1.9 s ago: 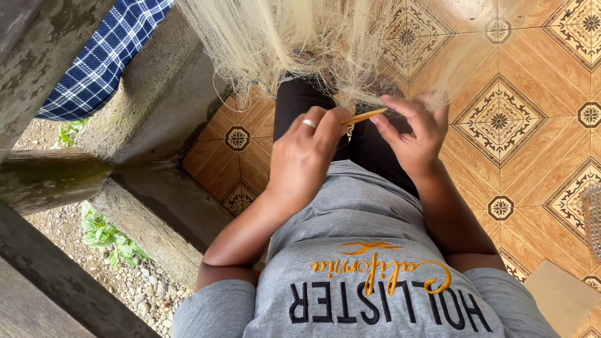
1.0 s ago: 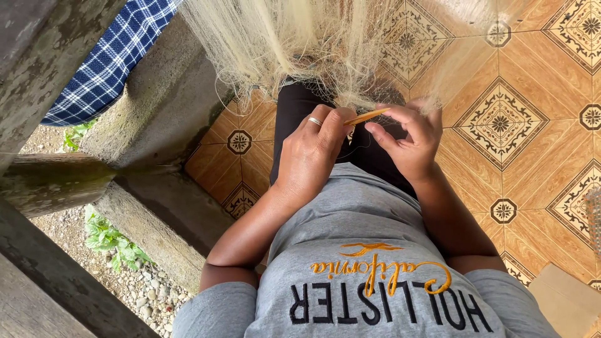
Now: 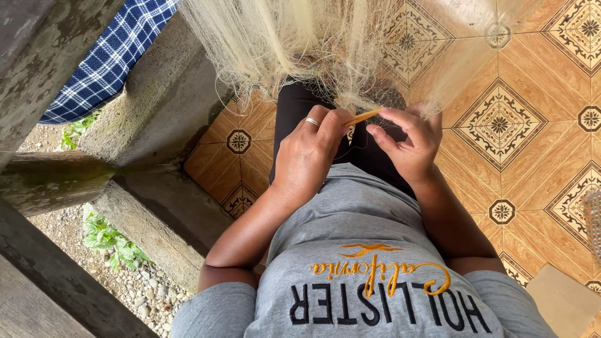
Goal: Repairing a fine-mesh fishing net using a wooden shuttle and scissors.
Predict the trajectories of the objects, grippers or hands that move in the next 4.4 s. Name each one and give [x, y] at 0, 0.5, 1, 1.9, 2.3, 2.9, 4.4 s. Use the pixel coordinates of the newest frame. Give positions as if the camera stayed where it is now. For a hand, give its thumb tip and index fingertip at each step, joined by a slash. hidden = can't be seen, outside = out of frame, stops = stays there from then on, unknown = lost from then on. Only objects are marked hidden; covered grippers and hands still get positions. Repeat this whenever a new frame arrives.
wooden netting shuttle: [353, 120] [358, 123] [366, 124] [394, 132] [433, 190] [386, 216] [336, 153]
pale fine-mesh fishing net: [324, 49] [325, 49] [326, 49] [327, 49] [324, 49] [324, 54] [318, 61]
left hand: [345, 127]/[346, 118] [346, 128]/[349, 122] [354, 127]/[358, 123] [405, 145]/[407, 159] [443, 225]/[441, 231] [382, 216]/[394, 207] [327, 155]/[342, 141]
right hand: [366, 124]/[378, 107] [367, 126]/[379, 111] [364, 128]/[375, 111] [378, 133]/[376, 118] [370, 118]/[383, 97] [374, 100]/[388, 83] [358, 116]/[370, 101]

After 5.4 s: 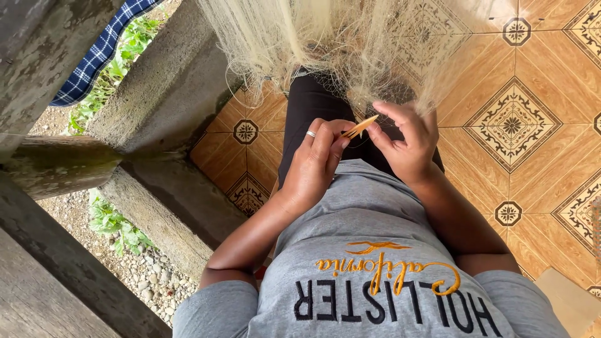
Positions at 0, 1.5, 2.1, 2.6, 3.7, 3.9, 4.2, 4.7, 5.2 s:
wooden netting shuttle: [353, 131] [369, 166] [378, 193] [351, 173] [354, 137] [357, 143] [368, 152] stops
left hand: [348, 138]/[351, 126] [379, 170]/[396, 159] [394, 203]/[397, 182] [372, 180]/[369, 183] [371, 137]/[373, 112] [375, 144]/[373, 131] [382, 150]/[379, 149] [378, 153]/[373, 158] [372, 150]/[369, 158]
right hand: [367, 122]/[374, 106] [366, 117]/[375, 100] [384, 74]/[401, 57] [381, 96]/[392, 81] [372, 115]/[382, 99] [370, 121]/[381, 105] [368, 125]/[376, 108] stops

